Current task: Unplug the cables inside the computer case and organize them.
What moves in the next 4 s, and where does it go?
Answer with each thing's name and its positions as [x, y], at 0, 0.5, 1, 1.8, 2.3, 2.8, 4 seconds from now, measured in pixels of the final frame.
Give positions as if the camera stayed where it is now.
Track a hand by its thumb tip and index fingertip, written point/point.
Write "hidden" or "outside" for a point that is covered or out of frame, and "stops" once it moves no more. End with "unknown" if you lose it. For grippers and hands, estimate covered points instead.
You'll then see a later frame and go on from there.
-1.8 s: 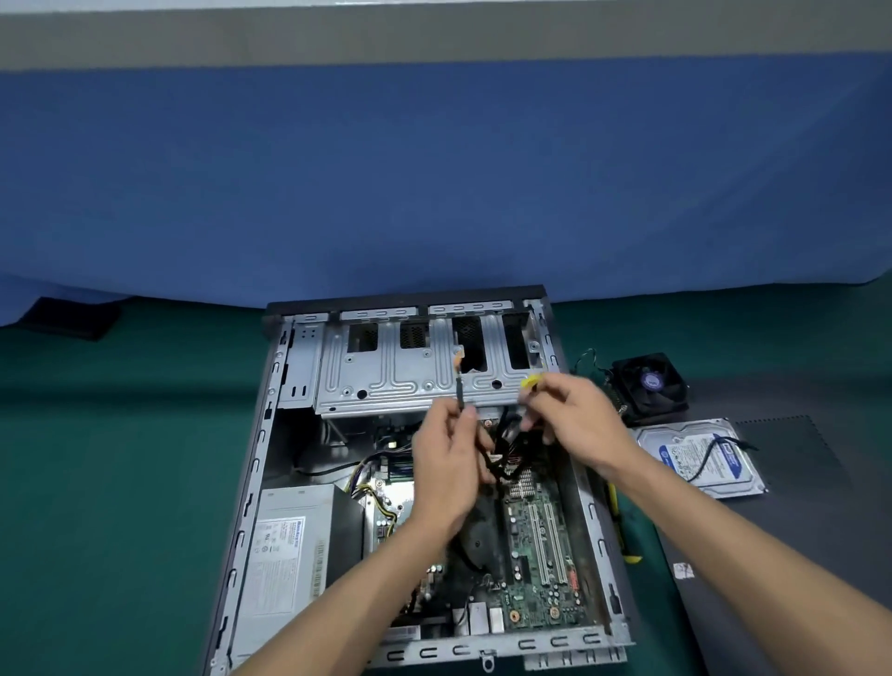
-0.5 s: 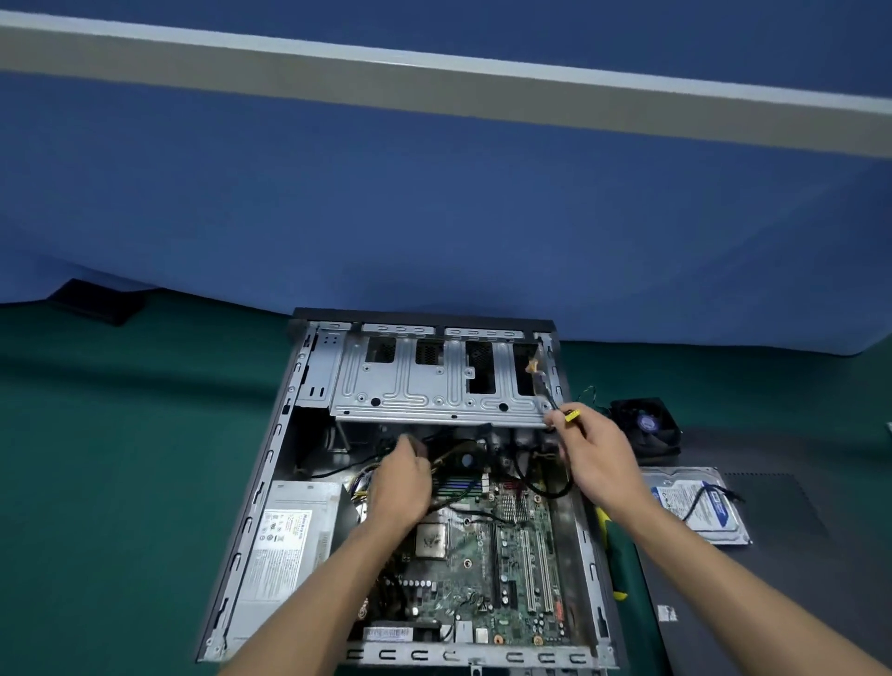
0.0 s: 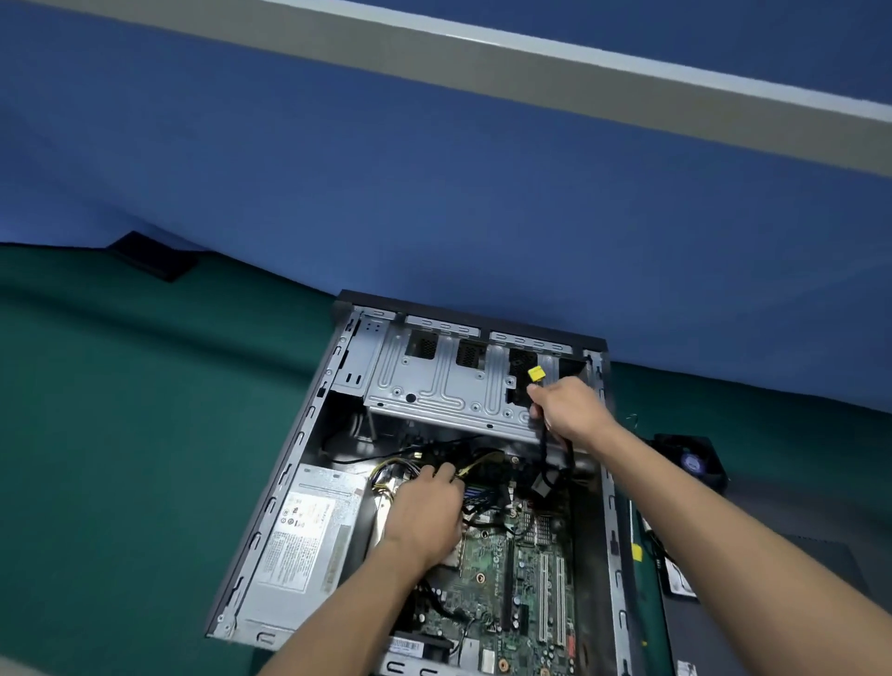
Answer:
black cable with yellow connector: [541, 425] [522, 413] [506, 420] [524, 428] stops
black cable with orange connector: [569, 457] hidden hidden [494, 601] stops
left hand: [455, 499]/[455, 482] [459, 498]/[456, 485] [461, 505]/[455, 491] [487, 471]/[468, 497] [455, 452]/[449, 474] [462, 446]/[459, 441] [461, 453]/[461, 447]
right hand: [531, 387]/[534, 418] [507, 381]/[511, 400] [519, 384]/[524, 408] [543, 414]/[538, 422] [560, 454]/[561, 458] [561, 453]/[561, 460] [544, 485]/[545, 481]

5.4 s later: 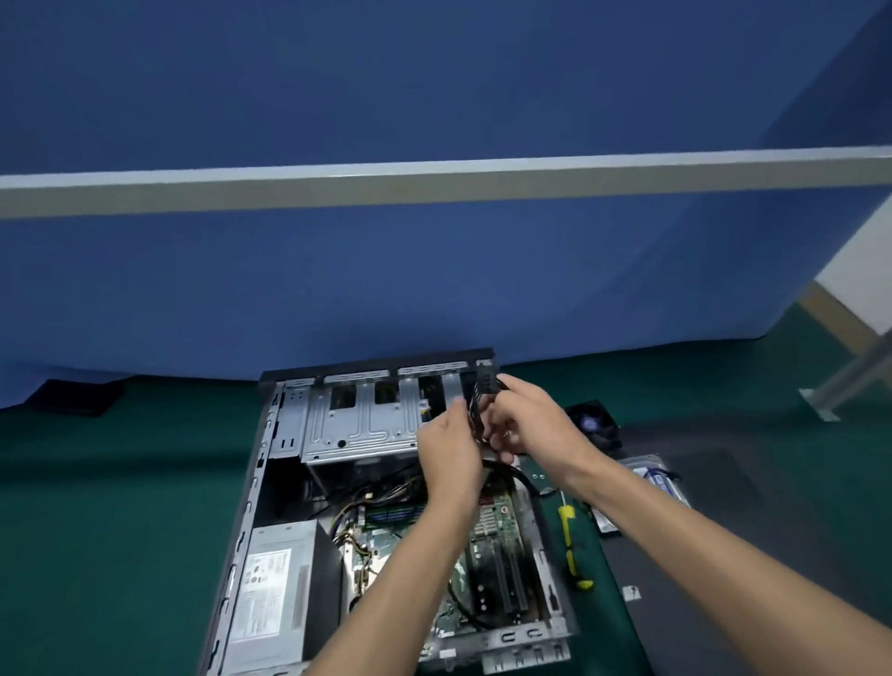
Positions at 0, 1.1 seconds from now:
black drive cable with black connectors: [496, 453] [605, 481]
left hand: [464, 404]/[482, 427] [555, 475]/[555, 483]
right hand: [486, 417]/[478, 415] [616, 474]/[615, 467]

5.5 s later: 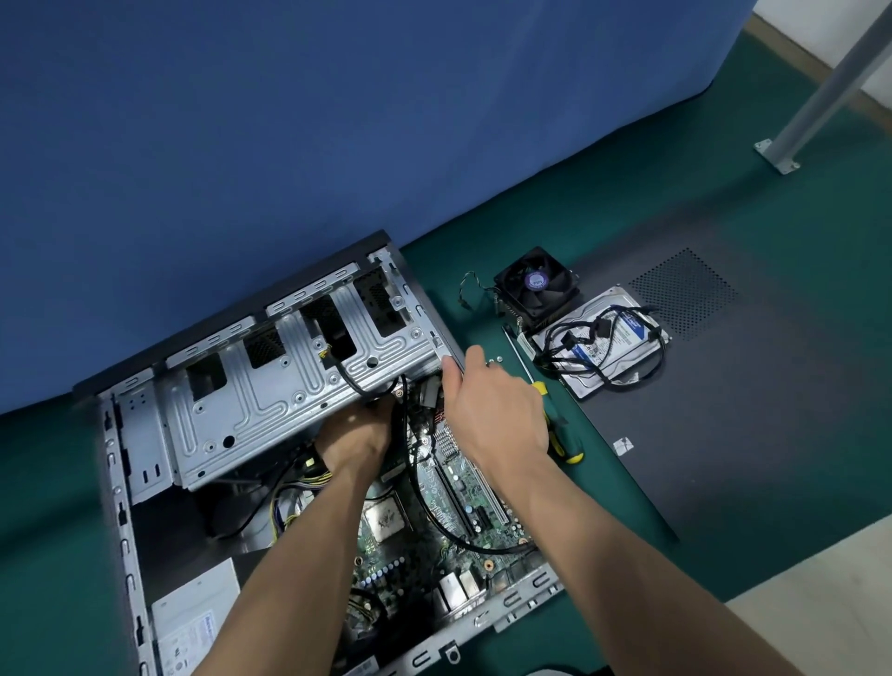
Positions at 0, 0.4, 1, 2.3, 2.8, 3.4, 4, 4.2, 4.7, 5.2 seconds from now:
yellow and black power cable bundle with white plug: [297, 486] [292, 489] [294, 485] [302, 495] [293, 517] [215, 491] [149, 544] [140, 513] [121, 499] [142, 486]
left hand: [378, 380]/[378, 419] [383, 381]/[375, 426] [402, 406]/[383, 442] [399, 416]/[383, 459] [373, 461]/[371, 459] [222, 485]/[226, 518] [76, 516]/[103, 584] [77, 520]/[98, 576] [100, 531]/[110, 564] [102, 533]/[115, 554]
right hand: [448, 355]/[468, 368] [449, 355]/[470, 369] [450, 355]/[470, 370] [449, 353]/[469, 365] [440, 377]/[460, 352] [311, 488]/[300, 479] [149, 564]/[161, 538] [130, 521]/[147, 499] [59, 509]/[102, 490] [72, 475]/[117, 473]

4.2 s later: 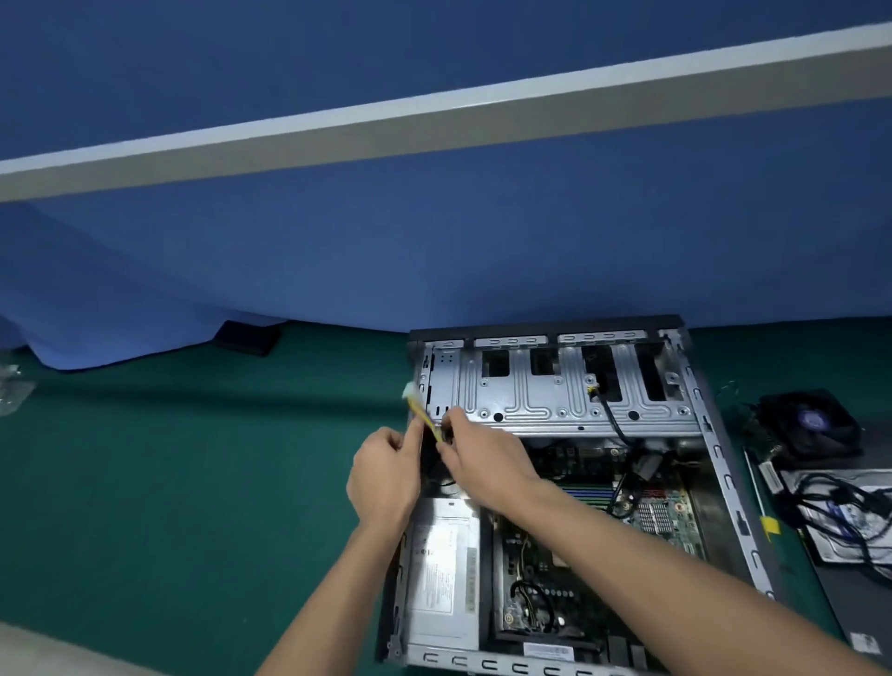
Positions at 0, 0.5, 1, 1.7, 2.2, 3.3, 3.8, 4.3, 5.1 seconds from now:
yellow and black power cable bundle with white plug: [435, 433] [428, 419] [442, 417] [423, 415] [425, 412] [474, 408] stops
left hand: [411, 417]/[405, 459] [403, 431]/[402, 456] [406, 433]/[407, 451] [458, 465]/[454, 475] [459, 464]/[453, 472] [463, 465]/[457, 473] [460, 465]/[452, 479] [497, 467]/[495, 455] [516, 504]/[511, 475]
right hand: [437, 436]/[446, 427] [394, 404]/[410, 405] [401, 386]/[431, 400] [519, 466]/[512, 457] [507, 460]/[511, 461] [542, 493]/[547, 493] [518, 464]/[523, 465] [544, 483]/[560, 518] [630, 516]/[621, 474]

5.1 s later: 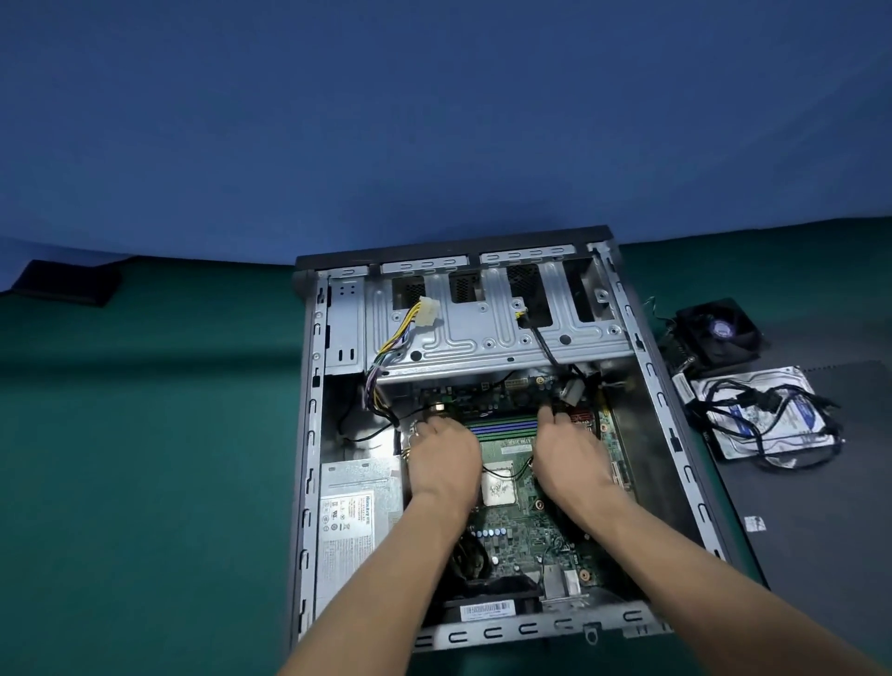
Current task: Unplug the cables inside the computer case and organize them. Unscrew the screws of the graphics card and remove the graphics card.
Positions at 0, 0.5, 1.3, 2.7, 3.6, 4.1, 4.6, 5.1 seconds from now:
black cable with orange connector: hidden hidden hidden [576, 537] [585, 545] [561, 525] [564, 538] [574, 546]
green RAM stick: [505, 435] [505, 435] [506, 434] [703, 424] [695, 560] [717, 605] stops
left hand: [443, 449]/[435, 418] [450, 458]/[429, 417] [464, 447]/[473, 398] [609, 430]/[594, 457] [697, 433]/[673, 446] [593, 444]/[597, 444] [592, 507]/[620, 486] [603, 523]/[624, 494]
right hand: [560, 445]/[549, 402] [550, 444]/[548, 390] [543, 442]/[550, 430] [695, 420]/[705, 431] [716, 545]/[710, 550] [684, 426]/[669, 432] [677, 424]/[672, 399] [676, 423]/[661, 416]

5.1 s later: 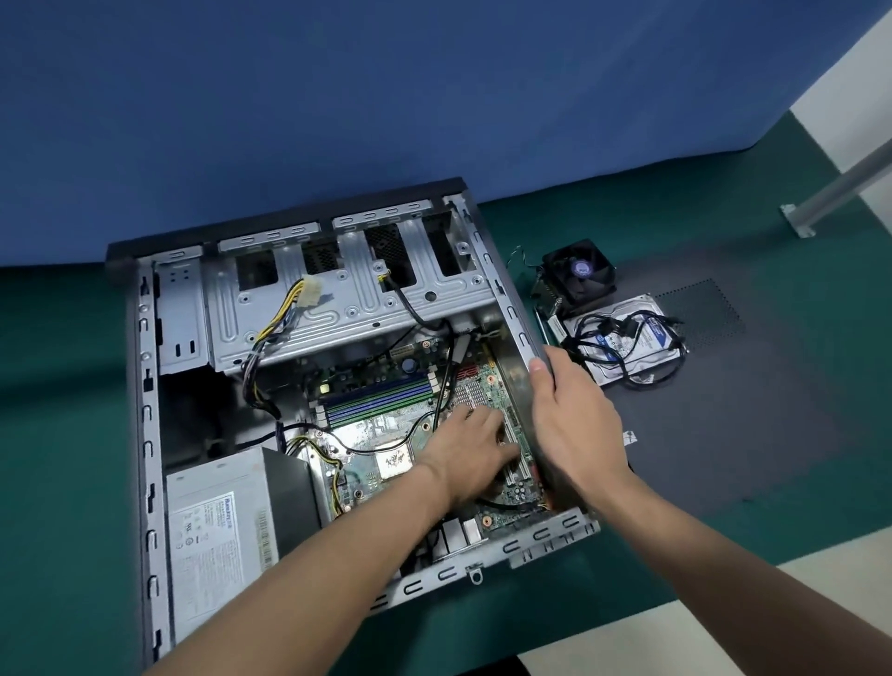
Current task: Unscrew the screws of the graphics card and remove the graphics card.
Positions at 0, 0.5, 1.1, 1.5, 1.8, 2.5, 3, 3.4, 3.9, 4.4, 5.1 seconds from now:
black cable with orange connector: [481, 496] [484, 502] [479, 498] [473, 495] [476, 498] [442, 444] [384, 449] [368, 446] [355, 448] [341, 443] [343, 439]
yellow and green screwdriver: hidden hidden hidden [577, 379] [571, 376] [598, 324] [523, 340] [477, 373] [463, 366] [459, 355] [446, 363]
left hand: [497, 468]/[514, 437] [505, 466]/[531, 433] [500, 486]/[532, 431] [493, 454]/[516, 446] [495, 458]/[513, 456] [457, 406]/[448, 379] [412, 415]/[417, 405] [422, 423]/[433, 417] [406, 392]/[401, 384] [394, 390]/[388, 384] [403, 402]/[412, 404]
right hand: [538, 359]/[529, 356] [537, 357]/[530, 362] [539, 355]/[534, 362] [582, 376]/[566, 394] [571, 413]/[591, 401] [604, 366]/[622, 368] [580, 315]/[573, 326] [493, 338]/[519, 351] [469, 332]/[500, 345] [441, 291]/[493, 317] [416, 320]/[457, 304]

